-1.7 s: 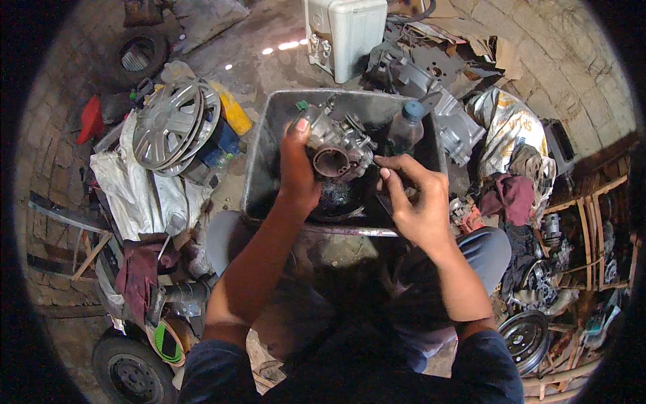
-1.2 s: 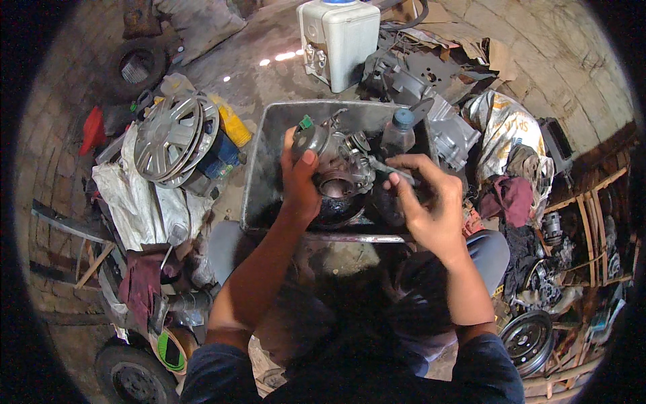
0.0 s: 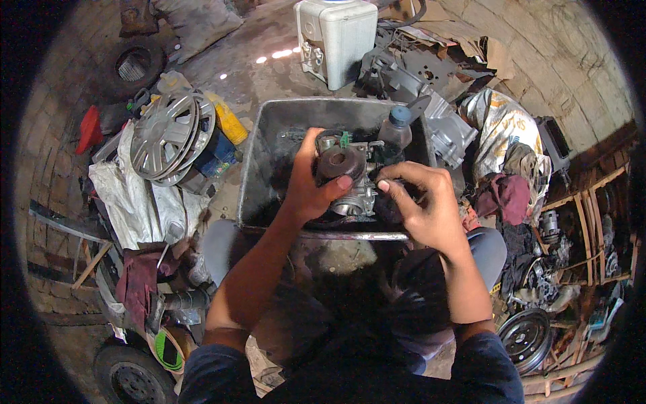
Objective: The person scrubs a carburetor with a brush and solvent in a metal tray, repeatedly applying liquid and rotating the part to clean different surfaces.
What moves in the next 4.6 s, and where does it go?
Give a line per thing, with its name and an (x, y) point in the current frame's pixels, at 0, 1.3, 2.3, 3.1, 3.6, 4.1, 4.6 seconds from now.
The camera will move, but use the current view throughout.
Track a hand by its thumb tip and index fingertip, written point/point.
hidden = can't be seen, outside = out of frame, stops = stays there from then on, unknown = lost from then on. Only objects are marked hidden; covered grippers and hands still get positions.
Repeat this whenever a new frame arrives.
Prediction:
metal carburetor: (346, 174) (346, 166) (331, 154) (331, 153) (332, 153) (332, 153) (341, 158)
small thin metal cleaning tool: (378, 184) (384, 177) (356, 190) (356, 188) (363, 192) (392, 151) (374, 166)
left hand: (350, 179)/(329, 131) (334, 151)/(333, 132) (336, 139)/(305, 135) (341, 142)/(304, 133) (347, 146)/(307, 134) (340, 139)/(309, 137) (324, 138)/(325, 143)
right hand: (386, 184)/(385, 177) (392, 182)/(392, 178) (356, 197)/(362, 192) (356, 193)/(362, 187) (358, 190)/(363, 190) (404, 155)/(392, 151) (362, 178)/(372, 143)

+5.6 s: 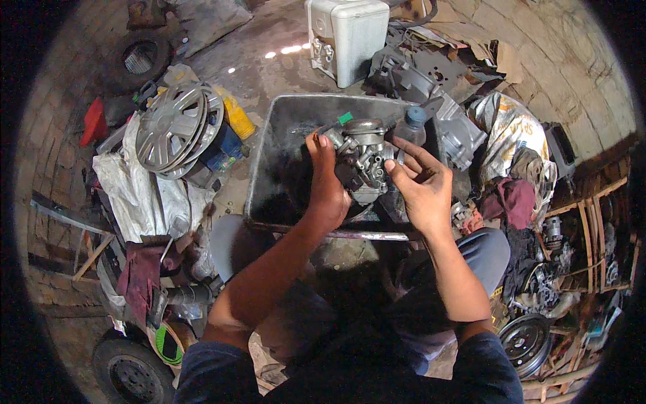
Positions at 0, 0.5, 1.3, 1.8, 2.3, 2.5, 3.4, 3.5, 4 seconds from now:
metal carburetor: (362, 160) (355, 162) (355, 170) (358, 175) (358, 176) (357, 173) (358, 176) stops
small thin metal cleaning tool: (400, 158) (425, 159) (398, 164) (387, 163) (378, 170) (380, 167) (385, 158) (381, 170) (383, 170)
left hand: (318, 135)/(343, 127) (326, 133)/(338, 124) (319, 135)/(347, 132) (328, 133)/(362, 136) (334, 133)/(359, 138) (334, 135)/(353, 135) (316, 130)/(366, 137) (313, 131)/(365, 137) (315, 129)/(370, 141)
right hand: (384, 165)/(393, 143) (409, 159)/(412, 131) (399, 166)/(393, 158) (392, 170)/(390, 159) (386, 175)/(384, 165) (392, 172)/(388, 164) (395, 170)/(395, 162) (393, 173)/(392, 166) (389, 174)/(390, 165)

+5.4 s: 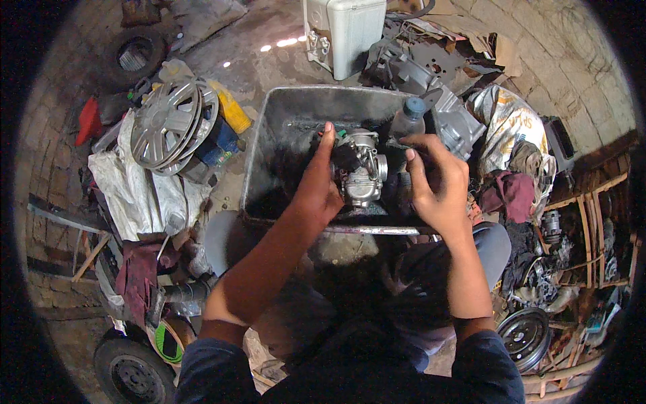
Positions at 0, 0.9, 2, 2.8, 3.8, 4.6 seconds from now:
metal carburetor: (359, 169) (371, 163) (358, 162) (341, 155) stops
small thin metal cleaning tool: (400, 145) (396, 128) (385, 116) (386, 173) (383, 175) (379, 184)
left hand: (327, 124)/(364, 138) (321, 133)/(348, 125) (341, 136)/(322, 117) (324, 125)/(320, 117) (320, 131)/(318, 128) (314, 128)/(314, 127)
right hand: (413, 156)/(408, 144) (409, 139)/(398, 122) (398, 124)/(383, 107) (377, 172)/(376, 163) (369, 178)/(372, 170) (370, 176)/(374, 170)

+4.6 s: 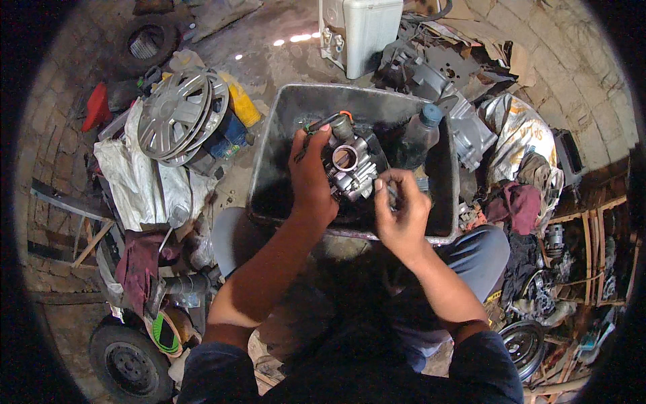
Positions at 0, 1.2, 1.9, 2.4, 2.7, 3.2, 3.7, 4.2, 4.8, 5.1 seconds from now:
metal carburetor: (348, 162) (342, 157) (343, 148) (341, 149) (337, 149) (341, 153) (340, 152) (338, 151) (344, 153) (352, 160)
small thin metal cleaning tool: (389, 190) (384, 179) (372, 186) (383, 178) (371, 188) (369, 202) (371, 190) (377, 177) (379, 182) (401, 172)
left hand: (325, 129)/(325, 127) (317, 129)/(322, 127) (315, 122)/(318, 122) (310, 122)/(316, 120) (309, 122)/(316, 118) (314, 124)/(319, 121) (313, 125)/(324, 121) (301, 121)/(323, 118) (317, 127)/(321, 125) (328, 128)/(326, 119)
right hand: (380, 181)/(384, 176) (373, 183)/(379, 177) (380, 188)/(382, 181) (378, 190)/(381, 186) (374, 194)/(375, 188) (369, 194)/(375, 193) (369, 196)/(374, 193) (377, 188)/(379, 186) (382, 185)/(383, 180) (397, 176)/(399, 169)

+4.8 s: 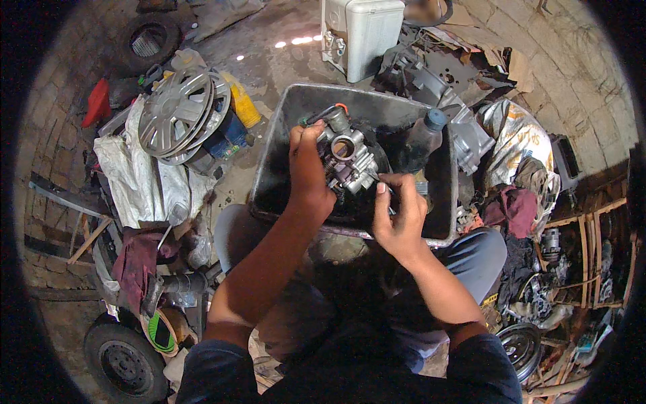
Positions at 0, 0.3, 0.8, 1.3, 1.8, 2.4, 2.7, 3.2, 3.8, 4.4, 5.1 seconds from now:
metal carburetor: (346, 154) (354, 160) (361, 163) (356, 162) (353, 160) (356, 163) (356, 161) (356, 163) (355, 162) (356, 163) (365, 176)
small thin metal cleaning tool: (381, 183) (402, 173) (393, 174) (395, 187) (395, 181) (392, 176) (404, 173) (394, 171) (402, 172) (405, 170) (408, 165)
left hand: (321, 127)/(325, 126) (332, 129)/(330, 120) (344, 135)/(337, 118) (330, 129)/(334, 118) (330, 128)/(335, 123) (324, 127)/(353, 127) (327, 132)/(354, 132) (329, 135)/(352, 135) (329, 135)/(351, 134) (331, 133)/(351, 132) (352, 145)/(359, 126)
right hand: (383, 185)/(384, 180) (398, 177)/(400, 170) (394, 179)/(395, 175) (390, 186)/(391, 184) (394, 184)/(396, 181) (395, 181)/(398, 178) (402, 175)/(404, 171) (394, 180)/(397, 175) (396, 177)/(400, 175) (402, 172)/(403, 166) (419, 173)/(418, 165)

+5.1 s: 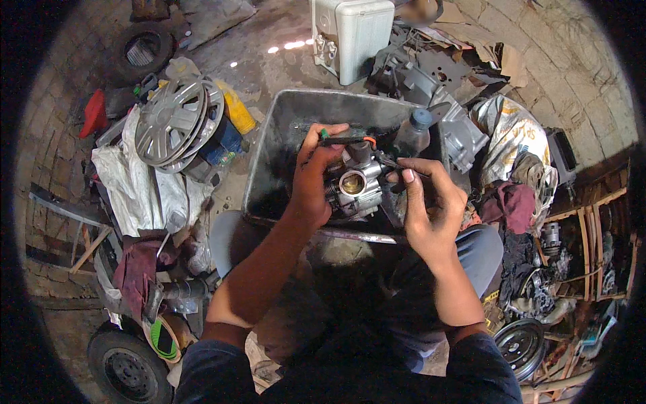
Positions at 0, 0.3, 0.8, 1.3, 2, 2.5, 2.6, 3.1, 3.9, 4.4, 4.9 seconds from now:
small thin metal cleaning tool: (396, 166) (400, 178) (401, 173) (393, 173) (390, 178) (391, 170) (392, 169) (385, 172) (389, 183) (385, 178) (388, 177)
left hand: (340, 148)/(346, 129) (340, 159)/(347, 131) (357, 168)/(347, 139) (355, 166)/(345, 137) (356, 163)/(342, 138) (359, 164)/(348, 138) (358, 163)/(345, 137) (352, 162)/(344, 135) (350, 161)/(343, 134) (356, 166)/(347, 138) (360, 167)/(349, 140)
right hand: (407, 173)/(406, 165) (405, 173)/(403, 174) (397, 172)/(399, 170) (395, 166)/(393, 171) (391, 167)/(386, 174) (397, 165)/(394, 169) (398, 164)/(396, 166) (392, 177)/(393, 168) (387, 185)/(391, 176) stops

